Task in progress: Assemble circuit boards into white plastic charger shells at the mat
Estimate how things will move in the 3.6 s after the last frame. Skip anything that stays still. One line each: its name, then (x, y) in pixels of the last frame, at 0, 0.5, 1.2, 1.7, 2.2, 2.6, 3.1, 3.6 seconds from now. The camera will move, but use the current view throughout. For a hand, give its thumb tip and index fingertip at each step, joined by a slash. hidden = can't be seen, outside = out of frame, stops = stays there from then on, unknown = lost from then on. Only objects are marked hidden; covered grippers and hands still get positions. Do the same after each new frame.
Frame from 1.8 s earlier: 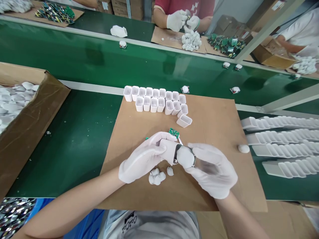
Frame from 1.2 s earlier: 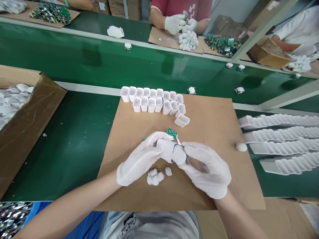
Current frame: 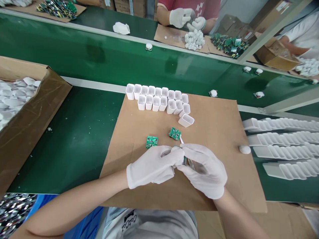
white plastic charger shell: (168, 155) (169, 155) (167, 149) (167, 153) (168, 156) (166, 155) (174, 162) (175, 168)
circuit board with white putty pad: (179, 157) (179, 157) (183, 154) (178, 158) (177, 160) (172, 155) (176, 166) (178, 171)
left hand: (182, 149)/(173, 165) (182, 161)/(172, 165) (164, 128)/(169, 148) (165, 133)/(172, 149) (165, 135)/(173, 152) (162, 131)/(173, 150) (191, 177)/(184, 156) (186, 184)/(180, 169)
right hand: (178, 163)/(184, 151) (179, 163)/(184, 154) (183, 162)/(192, 150) (180, 162)/(185, 153) (176, 166)/(179, 156) (188, 192)/(177, 156) (185, 161)/(183, 155) (195, 177)/(193, 182)

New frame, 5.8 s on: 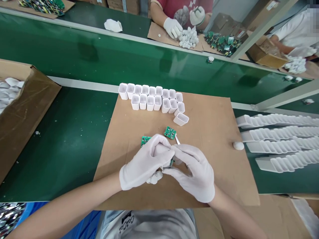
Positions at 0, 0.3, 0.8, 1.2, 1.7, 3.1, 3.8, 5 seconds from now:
white plastic charger shell: (166, 158) (167, 162) (168, 163) (163, 159) (166, 169) (171, 164) (170, 165) (173, 153)
circuit board with white putty pad: (170, 161) (172, 164) (173, 166) (165, 158) (166, 170) (170, 165) (170, 165) (173, 154)
left hand: (174, 148)/(168, 151) (175, 150)/(169, 153) (177, 151)/(168, 152) (167, 141)/(169, 153) unknown
right hand: (166, 166)/(171, 149) (164, 171)/(171, 151) (168, 173)/(171, 155) (178, 170)/(183, 156) (166, 168)/(168, 158) (178, 165)/(169, 167) (173, 167)/(164, 172) (174, 159)/(165, 152)

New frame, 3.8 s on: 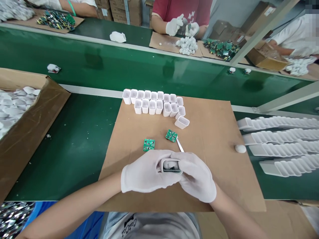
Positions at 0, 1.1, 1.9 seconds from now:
white plastic charger shell: (171, 166) (174, 154) (172, 152)
circuit board with white putty pad: (171, 167) (174, 156) (171, 153)
left hand: (179, 177)/(174, 175) (178, 159)/(181, 152) (175, 154)/(176, 154)
right hand: (174, 168)/(166, 172) (176, 161)/(167, 154) (176, 157)/(169, 150)

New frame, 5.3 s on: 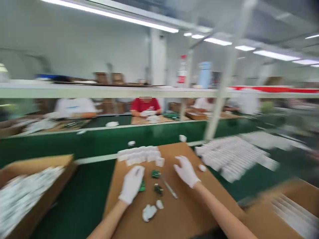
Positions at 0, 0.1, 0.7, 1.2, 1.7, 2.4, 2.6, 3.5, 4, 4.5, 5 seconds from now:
white plastic charger shell: (128, 162) (128, 162) (128, 162) (128, 162) (128, 162) (128, 162) (126, 161) (133, 168) (132, 169) (132, 166) (132, 165)
green circuit board: (156, 174) (156, 174) (156, 174) (156, 174) (156, 174) (156, 174) (156, 174) (156, 174) (156, 174) (153, 174) (147, 175)

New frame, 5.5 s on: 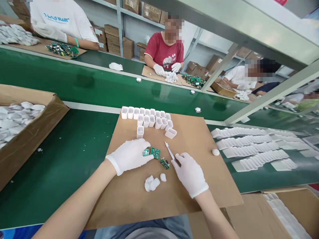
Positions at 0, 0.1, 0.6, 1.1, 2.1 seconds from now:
metal tweezers: (172, 156) (175, 157) (188, 173) (172, 174) (170, 168)
left hand: (151, 152)/(145, 156) (151, 152)/(146, 154) (161, 153)/(162, 152) (164, 155)/(167, 161) (160, 156)/(160, 163)
right hand: (176, 160)/(176, 163) (176, 160)/(176, 164) (186, 173)/(188, 181) (169, 177)/(174, 182) (166, 172)/(177, 181)

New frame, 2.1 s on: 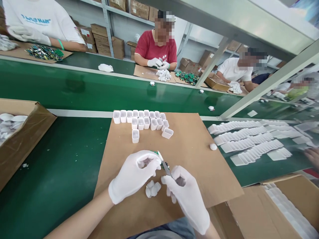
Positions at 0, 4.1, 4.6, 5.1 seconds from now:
metal tweezers: (168, 173) hidden hidden (183, 159)
left hand: (157, 161)/(158, 168) (84, 189)/(93, 183) (42, 219)/outside (102, 205)/(100, 190)

